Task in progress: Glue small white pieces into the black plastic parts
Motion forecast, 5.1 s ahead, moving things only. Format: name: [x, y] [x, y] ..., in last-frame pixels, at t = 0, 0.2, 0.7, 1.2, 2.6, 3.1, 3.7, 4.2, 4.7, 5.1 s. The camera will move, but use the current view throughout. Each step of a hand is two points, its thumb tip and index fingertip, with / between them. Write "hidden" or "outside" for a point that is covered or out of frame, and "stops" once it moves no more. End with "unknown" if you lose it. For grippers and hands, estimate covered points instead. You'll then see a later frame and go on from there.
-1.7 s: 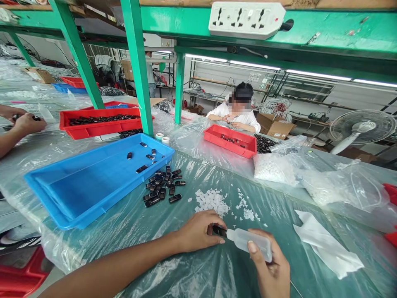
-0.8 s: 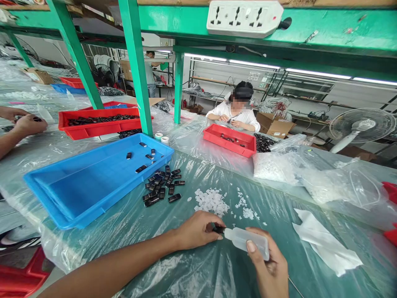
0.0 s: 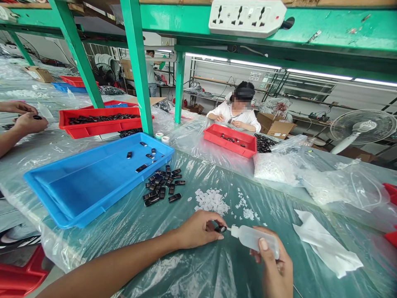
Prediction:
translucent glue bottle: [255, 239] [253, 240] [250, 243] [249, 242] [257, 239] [264, 232] [259, 239] [251, 243] stops
right hand: [262, 234]/[256, 231] [259, 235]/[254, 232] [250, 240]/[252, 235] [252, 238]/[250, 234] [266, 235]/[258, 229] [274, 236]/[261, 224] [264, 235]/[254, 231] [253, 237]/[251, 237] stops

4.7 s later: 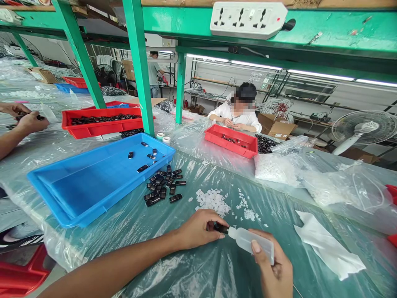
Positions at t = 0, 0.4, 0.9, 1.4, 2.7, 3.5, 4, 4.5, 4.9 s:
translucent glue bottle: [252, 243] [251, 243] [253, 244] [252, 246] [258, 240] [252, 244] [266, 232] [287, 227] [288, 235]
black plastic part: [220, 228] [220, 229] [221, 228] [221, 228] [222, 228] [221, 228] [222, 227] [220, 224] [213, 202]
left hand: [226, 238]/[231, 230] [224, 237]/[230, 230] [226, 237]/[231, 230] [227, 239]/[230, 230] [229, 239]/[232, 231] [228, 240]/[231, 231] [228, 239]/[231, 230] [227, 234]/[229, 228] [221, 209]/[220, 205]
right hand: [255, 237]/[253, 236] [254, 239]/[252, 236] [256, 238]/[253, 238] [250, 244]/[253, 239] [266, 233]/[254, 233] [255, 240]/[253, 238] [270, 235]/[264, 222] [278, 227]/[290, 224] [280, 224]/[298, 228]

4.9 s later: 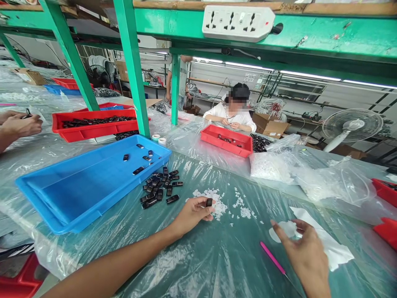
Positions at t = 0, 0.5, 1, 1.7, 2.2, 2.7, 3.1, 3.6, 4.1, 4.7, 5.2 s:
black plastic part: [209, 202] [208, 200] [209, 201] [218, 220] [222, 232] [222, 226] [219, 217] [219, 225] [222, 232] stops
small white piece: hidden hidden hidden [234, 218] [225, 227] [225, 226] [226, 226] [226, 225] [227, 230] [227, 226] hidden
left hand: [217, 208]/[216, 205] [215, 205]/[216, 204] [217, 206]/[216, 205] [225, 228]/[226, 230] [227, 240]/[230, 246] [225, 232]/[222, 246] [224, 224]/[222, 235] [225, 234]/[229, 233] [227, 239]/[220, 246] [227, 232]/[222, 243] [229, 233]/[222, 244]
right hand: [274, 221]/[292, 224] [225, 235]/[222, 219] [216, 237]/[210, 223] [238, 228]/[234, 220] [229, 237]/[225, 224] [230, 235]/[224, 218] [240, 225]/[236, 215] [235, 225]/[234, 225] [232, 234]/[230, 231] [232, 237]/[229, 227] [232, 238]/[228, 227]

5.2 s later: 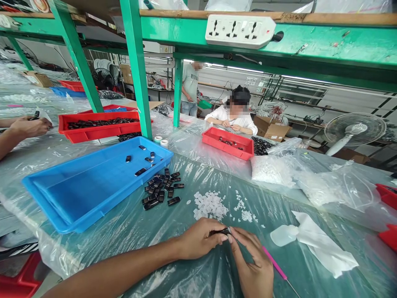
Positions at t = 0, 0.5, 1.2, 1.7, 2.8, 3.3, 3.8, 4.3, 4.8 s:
black plastic part: [223, 232] [224, 236] [217, 214] hidden [143, 158] stops
black plastic part: hidden hidden hidden hidden [186, 182] [195, 187] [221, 207] [226, 230] [232, 238]
left hand: [230, 236]/[224, 247] [224, 223]/[233, 246] [225, 226]/[226, 211] [160, 147]/[153, 137] [188, 191]/[187, 187] [201, 187]/[200, 191] [219, 200]/[226, 206] [232, 240]/[227, 229] [234, 260]/[235, 233]
right hand: [233, 241]/[229, 230] [233, 236]/[231, 228] [232, 239]/[229, 226] [232, 240]/[225, 233] [234, 245]/[227, 238] [236, 244]/[227, 237] [239, 248]/[233, 240] [239, 243]/[235, 231] [239, 239]/[236, 229]

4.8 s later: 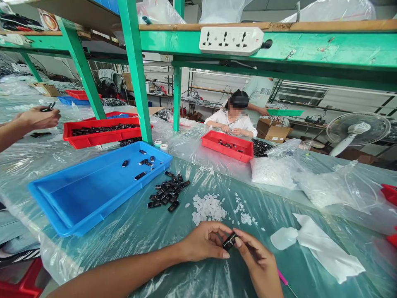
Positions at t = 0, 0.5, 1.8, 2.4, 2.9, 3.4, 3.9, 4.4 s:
black plastic part: hidden hidden hidden [192, 181] [204, 201] [203, 209] [209, 210] [213, 215]
right hand: [236, 242]/[234, 232] [236, 242]/[233, 230] [237, 241]/[231, 234] [234, 243]/[227, 238] [232, 247]/[223, 242] [231, 250]/[224, 243] [233, 248]/[226, 241] [277, 234]/[282, 222]

